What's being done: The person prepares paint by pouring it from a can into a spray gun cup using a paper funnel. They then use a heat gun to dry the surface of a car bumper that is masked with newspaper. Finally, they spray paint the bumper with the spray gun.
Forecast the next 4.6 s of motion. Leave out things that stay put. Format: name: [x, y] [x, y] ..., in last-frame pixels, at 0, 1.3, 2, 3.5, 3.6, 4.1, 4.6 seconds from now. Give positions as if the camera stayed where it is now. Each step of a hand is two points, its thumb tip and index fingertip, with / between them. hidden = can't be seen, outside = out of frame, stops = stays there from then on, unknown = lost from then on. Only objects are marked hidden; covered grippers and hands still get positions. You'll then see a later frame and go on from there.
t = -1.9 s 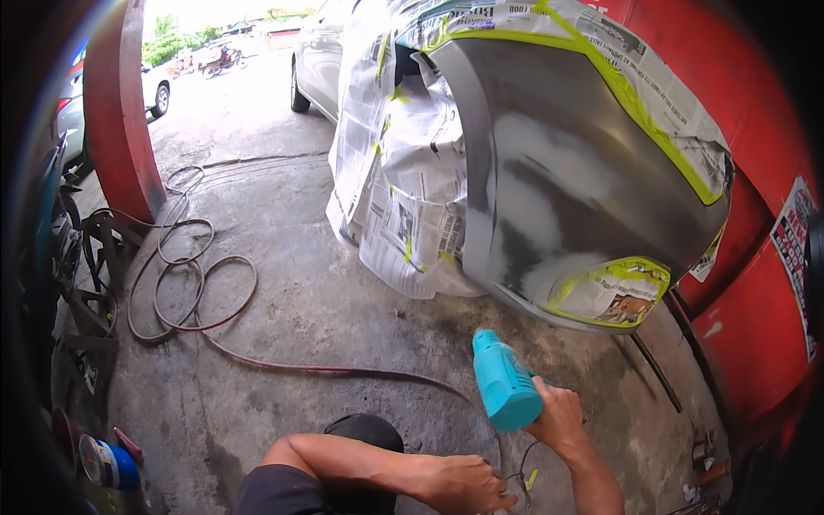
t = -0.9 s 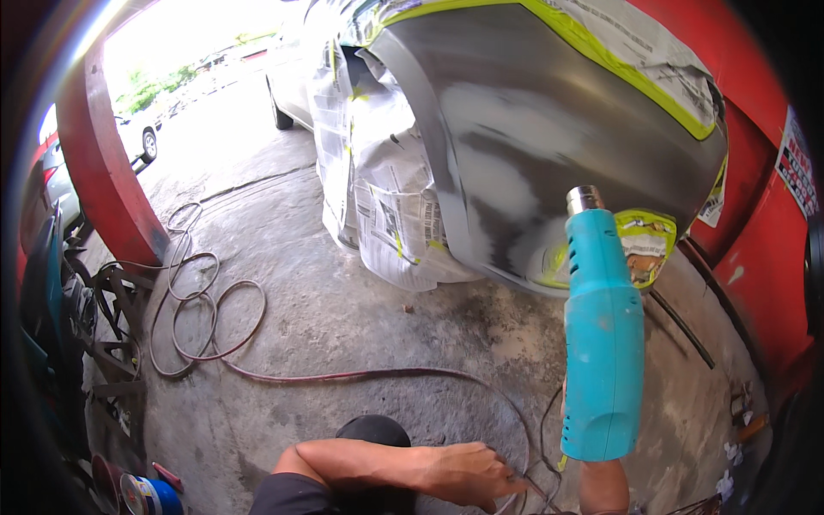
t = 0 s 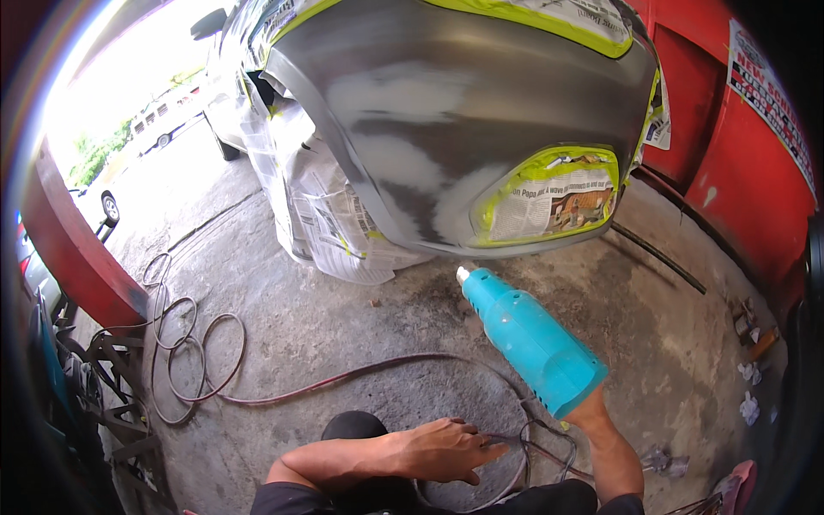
teal heat gun: [534, 342] [597, 328] [604, 314] [578, 330] [546, 333] [543, 338] [645, 308]
right hand: [542, 382]/[549, 366] [575, 361]/[586, 350] [585, 344]/[596, 335] [569, 364]/[578, 355] [544, 372]/[554, 355] [545, 378]/[552, 359] [618, 334]/[622, 334]

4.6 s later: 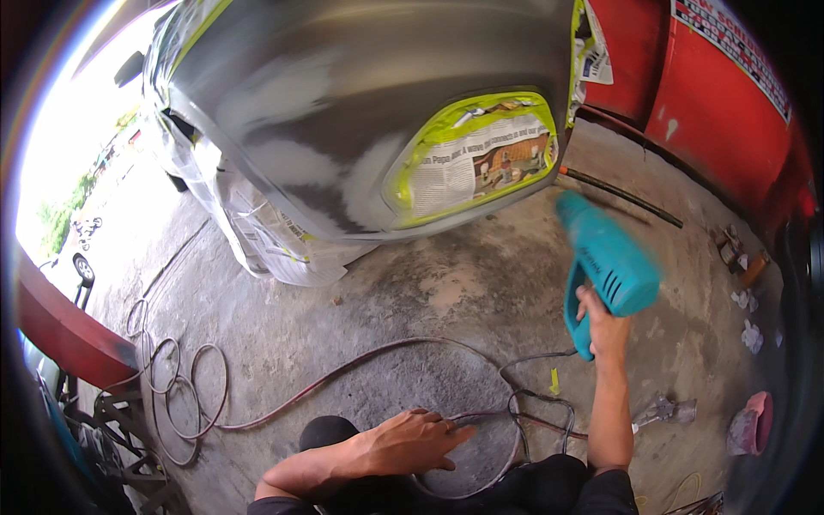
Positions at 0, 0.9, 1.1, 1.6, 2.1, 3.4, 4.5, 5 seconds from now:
teal heat gun: [608, 259] [629, 302] [635, 304] [656, 308] [667, 312] [660, 338] [660, 295] [647, 285]
left hand: [451, 467]/[471, 428] [446, 276]/[429, 230] [441, 269]/[417, 224] [481, 245]/[454, 207] [533, 348]/[536, 338] [520, 193]/[532, 179] [459, 151]/[486, 123] [491, 109]/[470, 82]
right hand: [581, 292]/[586, 292] [604, 328]/[608, 327] [610, 333]/[617, 331] [629, 342]/[635, 337] [638, 343]/[644, 338] [635, 355]/[636, 356] [640, 333]/[641, 329] [622, 336]/[622, 327]

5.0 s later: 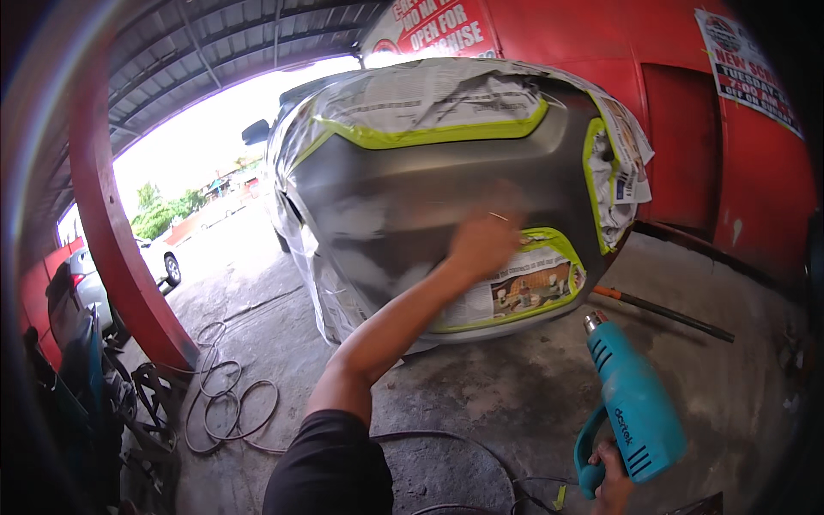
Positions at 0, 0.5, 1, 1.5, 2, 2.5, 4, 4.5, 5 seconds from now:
teal heat gun: [633, 400] [601, 368] [568, 372] [671, 278] [702, 404] [690, 431] [502, 334] [441, 339] [492, 413]
left hand: [503, 243]/[490, 220] [345, 237]/[321, 225] [343, 293]/[330, 293] [452, 170]/[432, 134] [542, 217]/[551, 188] [344, 198]/[317, 183] [416, 470]/[428, 454] [424, 482]/[440, 477] [416, 460]/[426, 456]
right hand: [598, 448]/[601, 440] [573, 425]/[573, 424] [547, 427]/[550, 422] [639, 325]/[646, 321] [664, 443]/[670, 439] [656, 461]/[661, 458] [479, 409]/[487, 385] [456, 391]/[465, 377] [503, 440]/[515, 426]

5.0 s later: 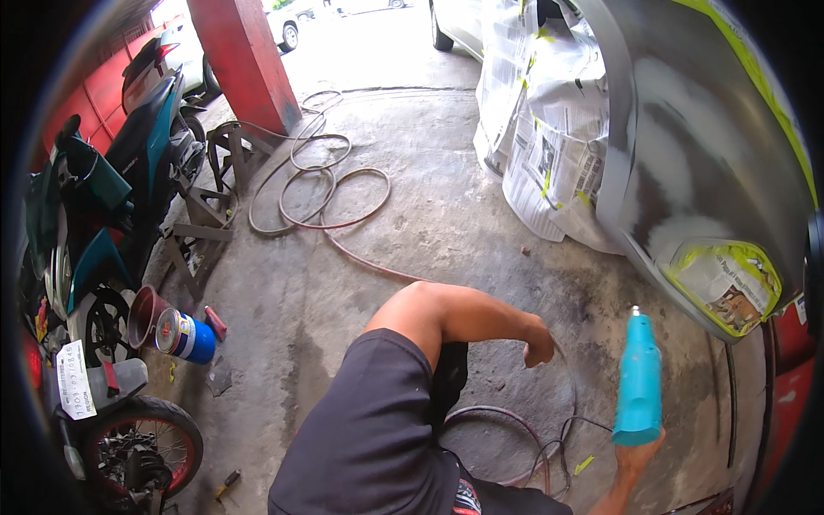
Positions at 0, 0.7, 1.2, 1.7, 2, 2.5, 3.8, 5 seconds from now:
teal heat gun: [639, 381] [594, 355] [612, 360] [702, 442] [716, 466] [719, 471] [727, 503] hidden
left hand: [527, 358]/[532, 356] [525, 376]/[527, 377] [543, 354]/[542, 350] [617, 189]/[566, 171] [614, 216]/[564, 183] [611, 210]/[562, 183] [588, 233]/[554, 203] [557, 451]/[564, 447]
right hand: [631, 414]/[643, 406] [606, 392]/[621, 384] [612, 390]/[631, 376] [670, 449]/[675, 443] [684, 463]/[679, 460] [689, 465]/[679, 464] [708, 496]/[707, 492] unknown

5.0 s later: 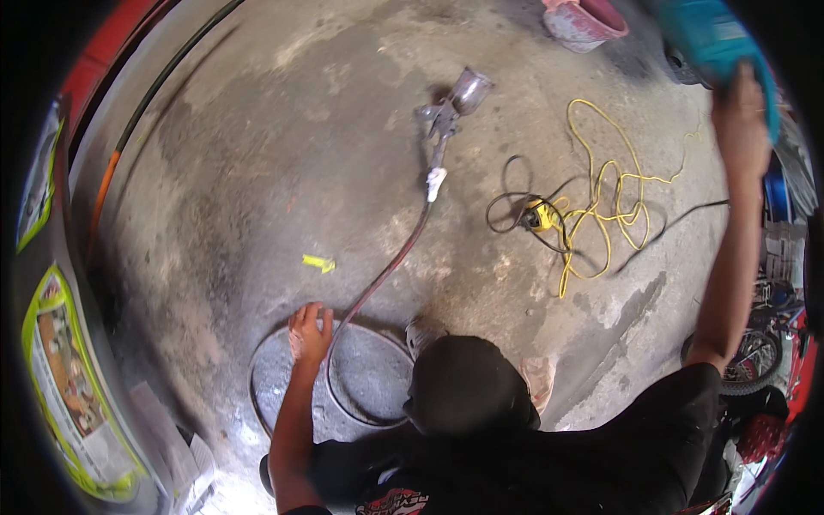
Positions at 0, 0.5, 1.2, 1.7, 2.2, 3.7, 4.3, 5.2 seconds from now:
teal heat gun: [715, 45] [544, 130] [539, 107] stops
metal paint spray gun with cup: [445, 118] [445, 118] [445, 118] [445, 118] [470, 119] [154, 356] [136, 438] [196, 325]
reddish air hose: [340, 328] [350, 318] [369, 295] [368, 297] [367, 303] [301, 423] [284, 444] [305, 405]
yellow extension socket with cord: [538, 215] [538, 215] [538, 215] [558, 153] hidden hidden hidden [527, 260]
left hand: [329, 314]/[321, 305] [348, 329]/[338, 319] [379, 312]/[368, 300] [374, 310]/[365, 302] [369, 310]/[364, 304] [247, 366]/[266, 355] [223, 405]/[223, 391] [277, 351]/[282, 345]
right hand: [706, 94]/[722, 66] [564, 164]/[559, 140] [532, 241]/[534, 227] [525, 172]/[528, 165] [451, 128]/[452, 130] [172, 360]/[188, 355] [155, 436]/[175, 424] [217, 320]/[224, 333]

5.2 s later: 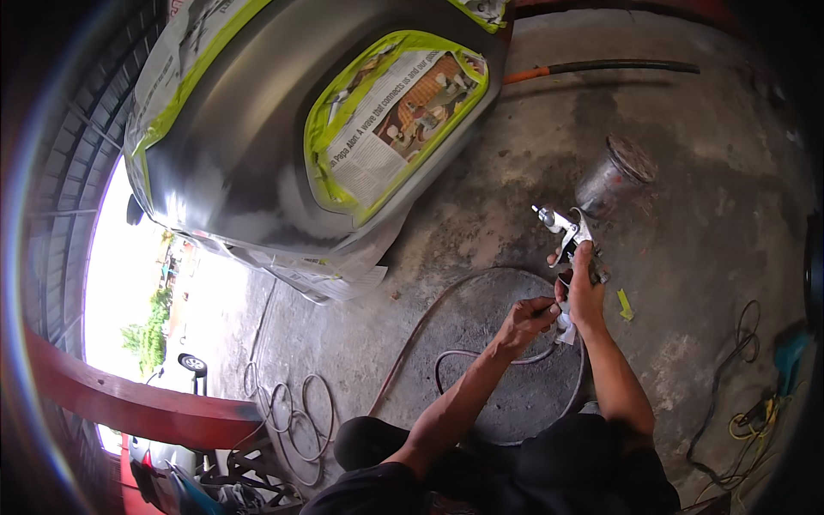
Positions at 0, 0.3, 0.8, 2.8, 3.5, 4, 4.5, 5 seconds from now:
metal paint spray gun with cup: [582, 224] [584, 227] [579, 226] [604, 183] [609, 183] [591, 199] [576, 224] [581, 230]
reddish air hose: [528, 359] [529, 363] [533, 363] [533, 334] [533, 331] [540, 351] [525, 363] [520, 362]
left hand: [556, 310]/[561, 311] [555, 312]/[559, 314] [556, 315]/[559, 320] [489, 392]/[493, 367] [491, 395]/[496, 369] [492, 395]/[497, 367] stops
right hand: [585, 241]/[560, 254] [585, 242]/[562, 257] [579, 249]/[561, 265] [590, 214]/[576, 230] [599, 209]/[584, 223] [590, 233]/[575, 248] [575, 259]/[561, 273] [574, 264]/[563, 276]

